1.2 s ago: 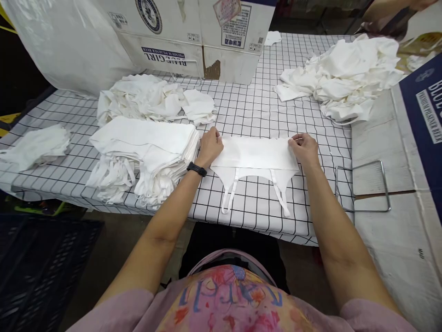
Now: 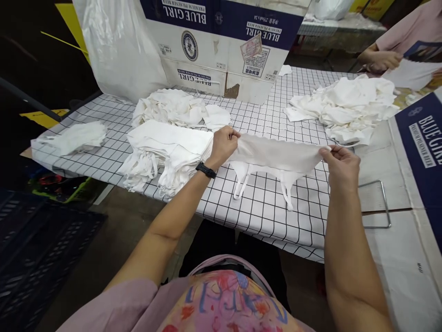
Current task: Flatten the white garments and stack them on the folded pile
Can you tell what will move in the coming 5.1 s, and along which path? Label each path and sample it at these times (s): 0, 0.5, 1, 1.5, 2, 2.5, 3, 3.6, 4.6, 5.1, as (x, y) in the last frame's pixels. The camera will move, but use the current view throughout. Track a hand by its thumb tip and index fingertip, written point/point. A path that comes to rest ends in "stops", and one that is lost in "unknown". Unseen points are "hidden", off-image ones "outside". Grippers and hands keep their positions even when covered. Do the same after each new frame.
white strappy bra top: (276, 156) (298, 149) (187, 260) (160, 149) (179, 144) (180, 143) (167, 142) stops
white strappy bra top: (217, 116) (217, 116) (217, 116) (217, 116) (217, 116) (217, 116) (217, 116) (217, 116) (219, 120) (239, 112)
left hand: (232, 138)/(240, 140) (224, 107)/(221, 96) (73, 217)/(66, 214) (114, 114)/(115, 114) (146, 119)/(149, 121) (148, 121)/(151, 123) (150, 123)/(151, 118) (156, 137)/(164, 130) (213, 133)/(216, 130) (234, 80)/(230, 82)
right hand: (320, 150)/(326, 148) (390, 137)/(406, 128) (266, 241)/(267, 233) (189, 143)/(199, 144) (205, 133)/(209, 134) (208, 133)/(211, 132) (195, 141)/(193, 137) (186, 161)/(185, 147) (227, 126)/(225, 126) (265, 73)/(269, 73)

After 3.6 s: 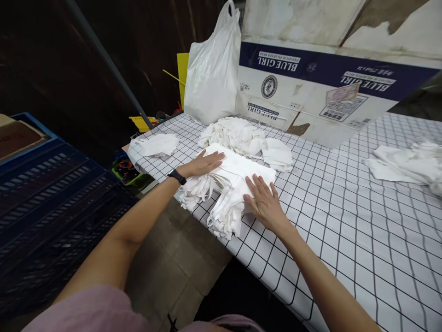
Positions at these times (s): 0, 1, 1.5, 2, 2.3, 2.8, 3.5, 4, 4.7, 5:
white strappy bra top: (278, 154) (279, 155) (318, 157) outside (379, 251) outside outside hidden hidden outside
left hand: (222, 163)/(227, 156) (273, 168)/(277, 166) (333, 130)/(326, 132) outside outside unknown
right hand: (245, 196)/(245, 179) (291, 165)/(288, 165) (384, 131)/(388, 131) outside outside unknown

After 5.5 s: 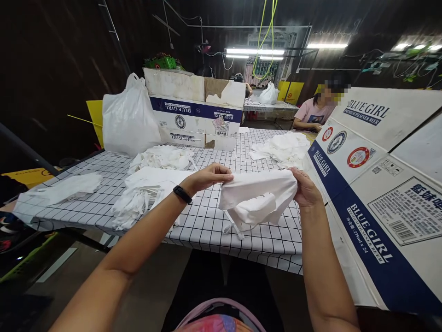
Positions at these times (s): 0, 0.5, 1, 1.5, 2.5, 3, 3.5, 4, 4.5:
white strappy bra top: (258, 196) (253, 190) (243, 185) (234, 176) (244, 176) (243, 177) (245, 176) (245, 179) (241, 205)
left hand: (234, 178)/(228, 185) (218, 173)/(214, 178) (207, 165)/(205, 166) (201, 154)/(202, 157) (193, 153)/(203, 151) (182, 148)/(187, 137) (186, 152)/(188, 143) (194, 156)/(197, 152) (209, 190)/(213, 187)
right hand: (291, 168)/(289, 172) (300, 164)/(297, 166) (285, 171)/(285, 176) (273, 173)/(273, 176) (279, 171)/(281, 166) (286, 167)/(290, 158) unknown

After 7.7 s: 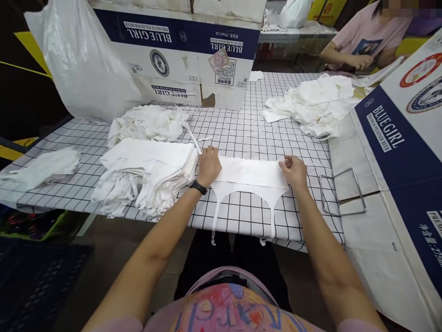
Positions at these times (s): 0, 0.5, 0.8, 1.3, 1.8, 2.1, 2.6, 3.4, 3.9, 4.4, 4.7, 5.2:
white strappy bra top: (249, 176) (248, 176) (248, 176) (248, 176) (248, 176) (250, 178) (253, 186) (249, 177) (251, 183) (256, 194) (255, 188) (251, 178)
left hand: (219, 160)/(222, 153) (265, 185)/(267, 172) (274, 187)/(278, 175) (281, 195)/(287, 184) (284, 209)/(288, 193) (285, 220)/(288, 198) (285, 219)/(288, 198) (285, 219)/(288, 198) (286, 218)/(290, 199) (286, 219)/(289, 198) (286, 214)/(292, 199) (268, 221)/(266, 225)
right hand: (281, 163)/(282, 160) (266, 191)/(266, 182) (272, 198)/(272, 187) (268, 243)/(262, 229) (268, 244)/(267, 238) (273, 265)/(264, 269) (293, 290)/(282, 272) (271, 243)/(267, 242) (284, 289)/(274, 277) (309, 318)/(293, 299) (297, 283)/(287, 276) (287, 234)/(283, 228)

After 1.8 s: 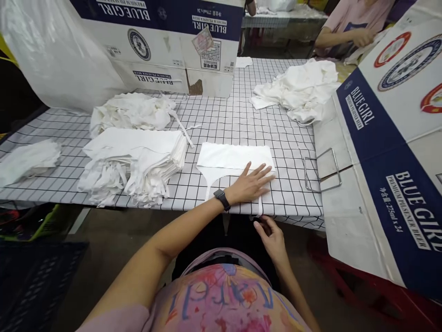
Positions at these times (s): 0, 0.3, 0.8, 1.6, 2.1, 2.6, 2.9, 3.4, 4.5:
white strappy bra top: (235, 160) (236, 160) (239, 166) (237, 161) (238, 165) (241, 171) (240, 167) (238, 160) (237, 158)
left hand: (270, 189)/(274, 174) (271, 199)/(274, 179) (271, 197)/(275, 179) (271, 197)/(274, 179) (272, 197)/(276, 180) (272, 197)/(275, 179) (271, 193)/(277, 179) (254, 198)/(253, 203) (250, 166)/(248, 170)
right hand: (256, 221)/(256, 217) (260, 237)/(252, 243) (275, 255)/(267, 242) (258, 220)/(256, 220) (269, 256)/(262, 249) (288, 274)/(276, 262) (278, 247)/(271, 243) (271, 208)/(268, 204) (256, 170)/(257, 176)

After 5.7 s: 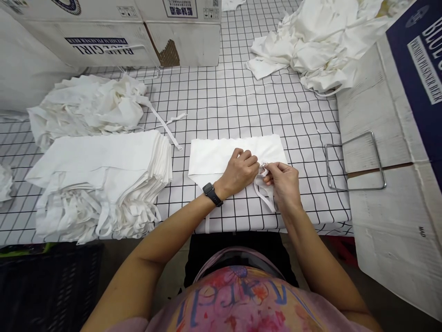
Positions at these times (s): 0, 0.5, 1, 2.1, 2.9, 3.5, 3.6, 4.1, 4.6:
white strappy bra top: (238, 159) (237, 159) (237, 159) (238, 157) (241, 163) (241, 163) (242, 168) (238, 180) (239, 178)
left hand: (260, 164)/(254, 175) (259, 164)/(253, 175) (257, 164)/(258, 169) (260, 165)/(258, 172) (238, 181)/(243, 173) (193, 226)/(214, 216) (193, 227)/(215, 215) (196, 226)/(217, 214) (199, 220)/(212, 210)
right hand: (264, 165)/(267, 172) (263, 165)/(266, 172) (265, 166)/(268, 173) (262, 167)/(265, 176) (288, 232)/(288, 220) (207, 245)/(208, 244) (210, 257)/(212, 258) (234, 316)/(228, 277) (229, 290)/(223, 271)

